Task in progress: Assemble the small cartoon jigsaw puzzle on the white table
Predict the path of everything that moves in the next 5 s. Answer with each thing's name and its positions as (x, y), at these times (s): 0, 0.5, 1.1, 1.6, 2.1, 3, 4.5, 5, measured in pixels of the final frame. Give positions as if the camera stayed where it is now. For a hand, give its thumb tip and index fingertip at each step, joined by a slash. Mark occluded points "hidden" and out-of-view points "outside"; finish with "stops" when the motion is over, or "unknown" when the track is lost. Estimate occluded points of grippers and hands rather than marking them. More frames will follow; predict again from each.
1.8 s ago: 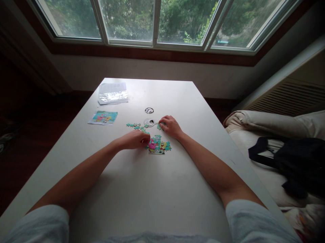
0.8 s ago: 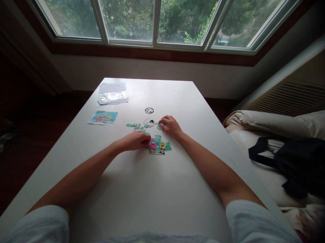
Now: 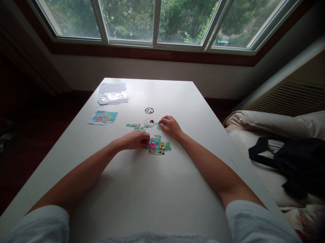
left hand: (144, 144)/(145, 145) (145, 145)/(145, 146) (147, 144)/(152, 140) (147, 143)/(150, 140) (149, 144)/(147, 143) (150, 152)/(147, 149) (141, 132)/(145, 129) (141, 131)/(143, 129)

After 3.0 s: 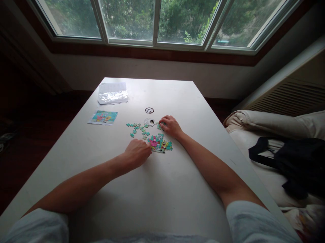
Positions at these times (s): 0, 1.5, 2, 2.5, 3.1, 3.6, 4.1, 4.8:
small turquoise puzzle piece: hidden hidden (140, 128) (140, 127) (144, 128) (146, 129) (146, 128) (150, 132)
left hand: (151, 152)/(147, 149) (141, 132)/(145, 129) (141, 131)/(143, 129) (141, 131)/(142, 129) (143, 130)/(148, 128) (147, 128)/(149, 126) (147, 129)/(146, 127) (149, 132)/(150, 131)
right hand: (161, 125)/(159, 124) (161, 125)/(159, 124) (161, 125)/(159, 124) (161, 124)/(159, 124) (161, 124)/(159, 124) (161, 125)/(159, 124) (159, 130)/(156, 127) (155, 131)/(152, 128)

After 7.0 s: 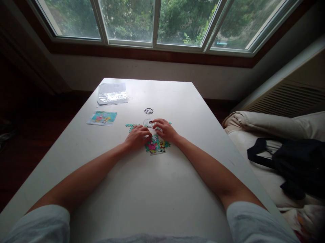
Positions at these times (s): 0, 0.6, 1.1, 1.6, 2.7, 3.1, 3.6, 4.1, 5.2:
left hand: (151, 137)/(152, 138) (152, 141)/(154, 140) (152, 142)/(156, 139) (152, 143)/(156, 135) (144, 132)/(148, 132) (144, 131)/(146, 131) (143, 130)/(145, 130) (142, 130)/(145, 130) (154, 146)/(158, 142)
right hand: (157, 130)/(153, 130) (169, 120)/(167, 121) (165, 128)/(166, 127) (164, 129)/(164, 129) (165, 128)/(164, 127) (168, 122)/(167, 122) (170, 123)/(168, 123) (167, 127)/(164, 125) (168, 125)/(166, 123)

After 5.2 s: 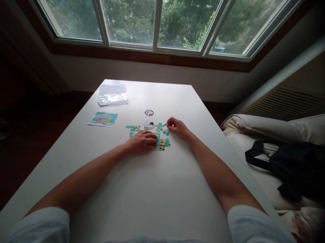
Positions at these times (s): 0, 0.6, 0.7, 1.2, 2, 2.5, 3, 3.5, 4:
small turquoise puzzle piece: (167, 125) (158, 133) (158, 133) (158, 134) hidden hidden hidden hidden hidden
left hand: (154, 148)/(159, 144) (151, 145)/(154, 140) (152, 146)/(155, 141) (150, 145)/(155, 142) (151, 146)/(156, 144) (152, 147)/(157, 146) (152, 147)/(157, 145) (152, 147)/(157, 145) (152, 142)/(155, 141)
right hand: (169, 127)/(167, 125) (159, 134)/(159, 133) (159, 135)/(158, 134) (160, 135)/(159, 135) (164, 125)/(164, 125) (164, 126)/(161, 123) (164, 127)/(161, 125) stops

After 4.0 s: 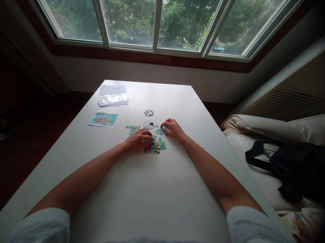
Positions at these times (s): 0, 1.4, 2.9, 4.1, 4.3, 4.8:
small turquoise puzzle piece: hidden hidden (135, 137) (140, 138) (143, 140) (146, 138)
left hand: (151, 142)/(155, 141) (133, 126)/(135, 127) (134, 138)/(135, 137) (139, 138)/(138, 138) (141, 140)/(140, 139) (142, 143)/(143, 144)
right hand: (163, 129)/(161, 127) (159, 131)/(157, 126) (159, 130)/(157, 126) (151, 134)/(150, 134) (146, 140)/(148, 139) (146, 140)/(147, 135)

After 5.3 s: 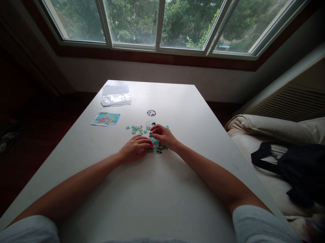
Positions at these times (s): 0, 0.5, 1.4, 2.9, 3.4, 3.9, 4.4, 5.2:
partly assembled cartoon jigsaw puzzle: (154, 145) (146, 142) (144, 143) (146, 144) stops
small turquoise puzzle piece: (151, 134) (153, 134) (156, 141) stops
left hand: (147, 151)/(155, 148) (144, 143)/(143, 145) (145, 150)/(152, 147) (145, 152)/(152, 150) (139, 138)/(142, 130) (138, 137)/(140, 131) (137, 135)/(140, 132) (134, 130)/(136, 131)
right hand: (151, 136)/(152, 131) (153, 135)/(153, 132) (158, 141)/(157, 141) (159, 132)/(159, 132) (161, 129)/(161, 129) (160, 130)/(161, 131) stops

